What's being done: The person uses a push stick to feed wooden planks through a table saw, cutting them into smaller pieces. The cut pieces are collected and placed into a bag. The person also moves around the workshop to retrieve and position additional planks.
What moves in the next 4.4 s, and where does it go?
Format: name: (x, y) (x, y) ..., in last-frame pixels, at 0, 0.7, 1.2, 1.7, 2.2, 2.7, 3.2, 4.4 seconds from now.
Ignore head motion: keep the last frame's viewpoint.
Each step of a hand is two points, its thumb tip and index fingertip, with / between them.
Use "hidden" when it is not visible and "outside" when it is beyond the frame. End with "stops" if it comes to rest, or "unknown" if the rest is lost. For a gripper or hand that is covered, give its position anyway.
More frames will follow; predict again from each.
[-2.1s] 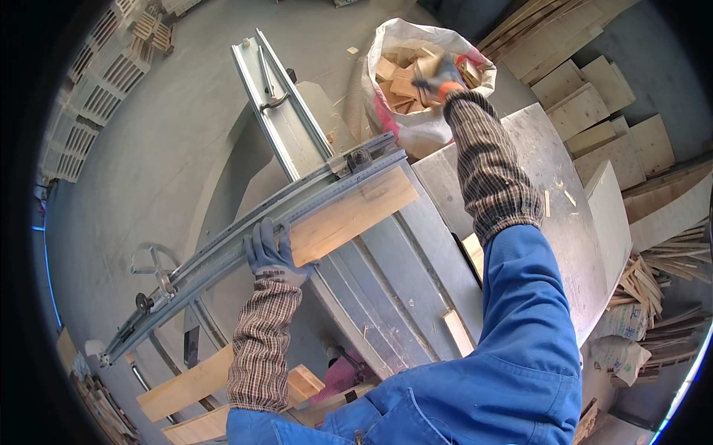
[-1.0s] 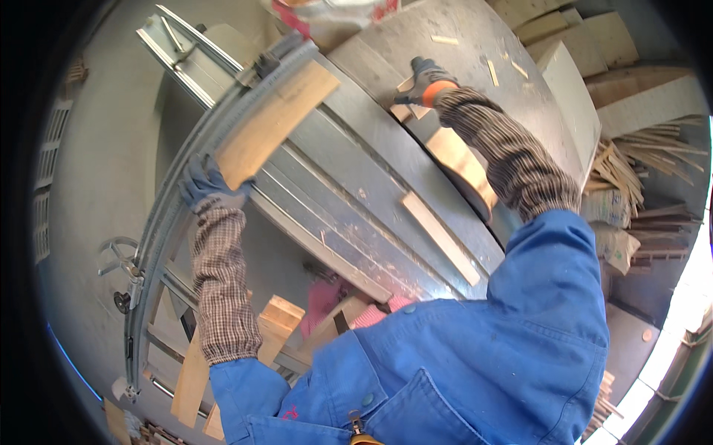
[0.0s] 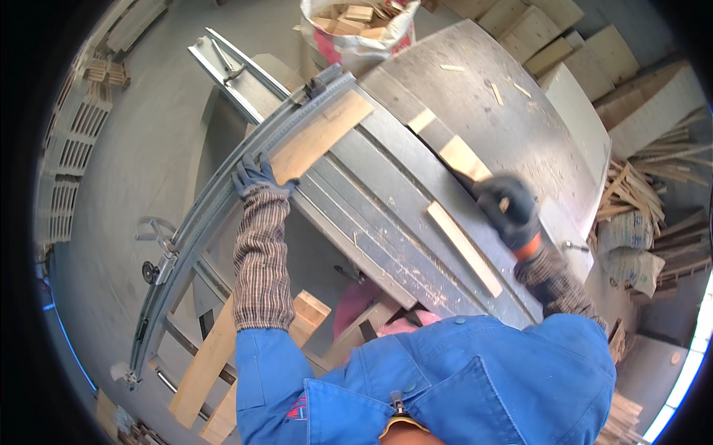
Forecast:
wide plywood plank: (321, 133) (321, 141) (323, 143) (314, 139) (320, 142) (370, 160) (369, 154) (363, 124)
narrow wooden push stick: (466, 247) (463, 240) (458, 242) (452, 241) (458, 246) (462, 228) (452, 184) (431, 148)
metal sliding saw table with crosscut fence: (396, 211) (402, 229) (407, 228) (401, 226) (409, 232) (409, 232) (409, 232) (406, 221)
left hand: (294, 180)/(260, 151) (297, 186)/(263, 158) (294, 197)/(265, 161) (267, 209)/(258, 184) (268, 211)/(264, 192) (323, 220)/(322, 196) (354, 189)/(348, 163) (344, 160)/(325, 130)
right hand: (483, 200)/(482, 188) (477, 278)/(491, 268) (475, 280)/(489, 270) (470, 277)/(483, 268) (475, 284)/(486, 269) (479, 275)/(476, 268) (469, 230)/(466, 211) (450, 196)/(448, 179)

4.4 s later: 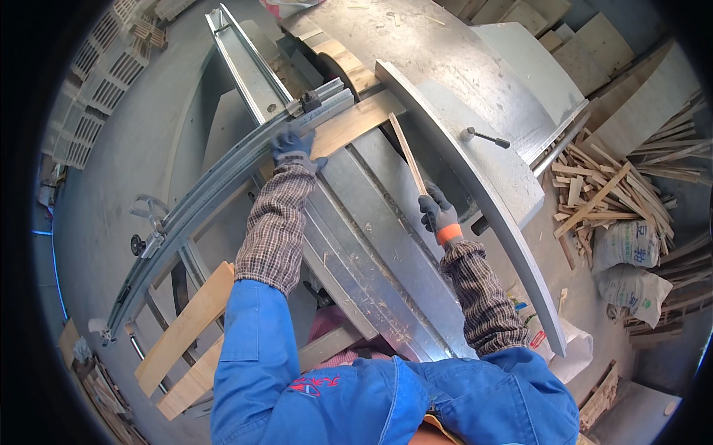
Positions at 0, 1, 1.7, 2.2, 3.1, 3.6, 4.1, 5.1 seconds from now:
wide plywood plank: (343, 129) (339, 129) (332, 130) (333, 128) (338, 132) (364, 143) (356, 128) (354, 123)
narrow wooden push stick: (409, 157) (410, 154) (411, 141) (431, 191) (438, 201) (429, 191) (417, 163) (412, 154)
left hand: (323, 160)/(310, 133) (322, 158)/(306, 130) (323, 154)/(304, 131) (322, 153)/(303, 129) (321, 159)/(308, 143) (360, 162)/(353, 145) (349, 151)/(346, 135) (350, 142)/(346, 130)
right hand: (421, 200)/(424, 186) (421, 196)/(424, 183) (422, 178)/(425, 165) (442, 239)/(445, 227) (451, 250)/(456, 233) (443, 236)/(447, 222) (429, 202)/(434, 189) (425, 194)/(431, 177)

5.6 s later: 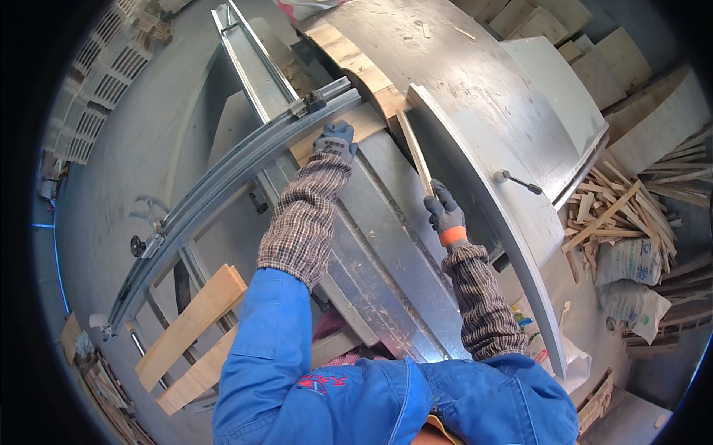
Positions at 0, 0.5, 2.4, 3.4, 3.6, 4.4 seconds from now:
wide plywood plank: (350, 127) (343, 125) (256, 212) (280, 185) (291, 191) (296, 201)
narrow wooden push stick: (417, 155) (445, 234) (409, 246) stops
metal sliding saw table with crosscut fence: (377, 220) (379, 220) (350, 209) stops
bunch of plywood offcuts: hidden hidden (281, 111) (329, 99) (340, 100) (369, 124)
left hand: (355, 147)/(349, 132) (337, 143)/(328, 132) (252, 223)/(262, 212) (286, 204)/(274, 192) (299, 219)/(273, 194) (300, 231)/(273, 197)
right hand: (428, 200)/(434, 183) (451, 286)/(462, 266) (270, 251)/(273, 223) (330, 115)/(349, 97) (336, 116)/(357, 90) (363, 139)/(381, 107)

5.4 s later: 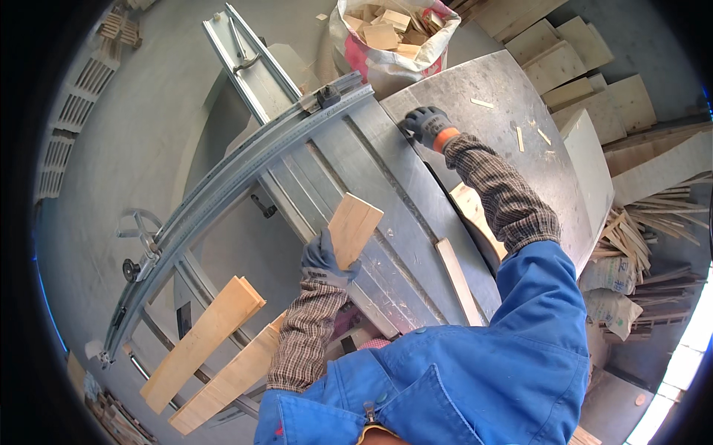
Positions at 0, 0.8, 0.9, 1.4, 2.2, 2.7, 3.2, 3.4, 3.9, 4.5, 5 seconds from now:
wide plywood plank: (352, 231) (329, 233) (336, 246) (328, 304) (331, 326) (332, 308) (322, 300) (318, 300) (343, 321) (329, 305) (332, 303)
small narrow plywood offcut: (407, 126) (556, 184) (545, 235) (461, 362) (441, 325) (450, 334) (513, 345) (537, 362) (554, 381) hidden hidden
left hand: (354, 261)/(325, 229) (341, 245)/(325, 230) (341, 252)/(337, 239) (327, 311)/(336, 299) (343, 335)/(320, 322) (341, 325)/(308, 315) (324, 317)/(308, 303) (322, 297)/(317, 281) (364, 304)/(353, 297) (344, 307)/(320, 293) (339, 321)/(316, 313)
right hand: (416, 134)/(405, 125) (576, 178)/(578, 165) (573, 205)/(575, 192) (511, 330)/(511, 327) (448, 317)/(447, 314) (448, 327)/(446, 322) (500, 341)/(507, 329) (530, 354)/(538, 344) (557, 375)/(557, 371) (558, 356)/(557, 353) (473, 325)/(483, 309)

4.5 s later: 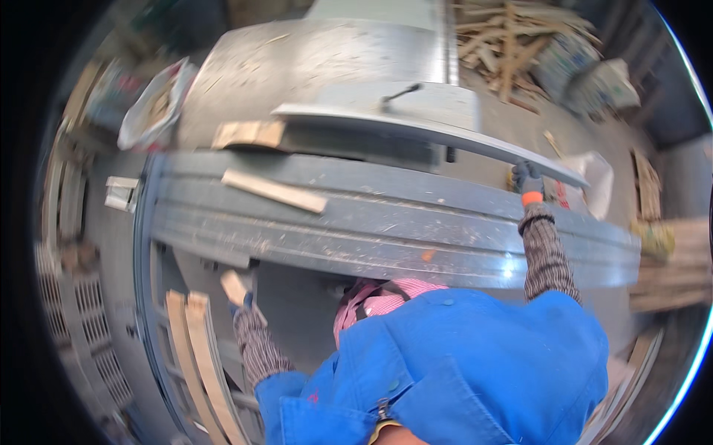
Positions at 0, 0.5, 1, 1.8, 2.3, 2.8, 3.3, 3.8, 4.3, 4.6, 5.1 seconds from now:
wide plywood plank: (237, 293) (243, 291) (246, 285) (246, 283) (243, 289) (254, 289) (258, 296) stops
narrow wooden push stick: (274, 190) (274, 191) (328, 177) (275, 99) (353, 227) (340, 234) stops
stack of square plywood offcuts: (236, 133) (236, 133) (236, 133) (236, 133) (236, 133) (236, 133) (209, 136) (200, 145) (147, 108) hidden hidden
square plywood offcut: (271, 133) (271, 133) (271, 133) (271, 133) (271, 133) (271, 133) (271, 133) (271, 133) (271, 133) (271, 133) (234, 115)
left hand: (248, 287)/(227, 288) (255, 301)/(244, 307) (265, 300)/(241, 307) (265, 291)/(239, 296) (265, 295)/(236, 303) (277, 298)/(245, 302) (280, 303)/(246, 307) (283, 303)/(249, 309) (285, 306)/(254, 310) stops
right hand: (513, 164)/(512, 161) (317, 217)/(317, 196) (375, 191)/(371, 189) (298, 102)/(300, 108) (410, 237)/(398, 212) (254, 131)/(242, 114) (222, 135)/(207, 116) (206, 153)/(193, 132) (153, 116)/(143, 91) (198, 109)/(188, 99) (246, 122)/(236, 101)

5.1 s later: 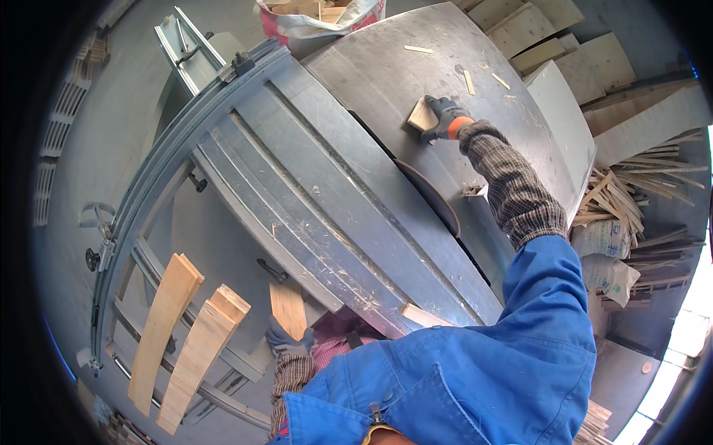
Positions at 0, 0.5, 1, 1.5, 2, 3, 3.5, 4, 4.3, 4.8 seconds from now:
wide plywood plank: (289, 310) (288, 308) (291, 309) (291, 310) (288, 310) (296, 287) (291, 283) (243, 349) (246, 363) (266, 391)
square plywood offcut: (422, 116) (459, 97) outside hidden hidden hidden hidden hidden hidden hidden
left hand: (311, 333)/(269, 316) (311, 330)/(270, 315) (313, 330)/(272, 313) (314, 332)/(271, 315) (312, 333)/(271, 318) (320, 306)/(276, 294) (313, 307)/(272, 292) (252, 360)/(236, 341) (250, 369)/(244, 353) (270, 397)/(267, 382)
right hand: (427, 137)/(429, 98) (479, 88)/(448, 95) outside (440, 95)/(432, 81) (455, 135)/(458, 130) (556, 154)/(558, 146) (513, 173)/(513, 158) (319, 316)/(309, 305) (326, 346)/(316, 332) (339, 338)/(331, 325)

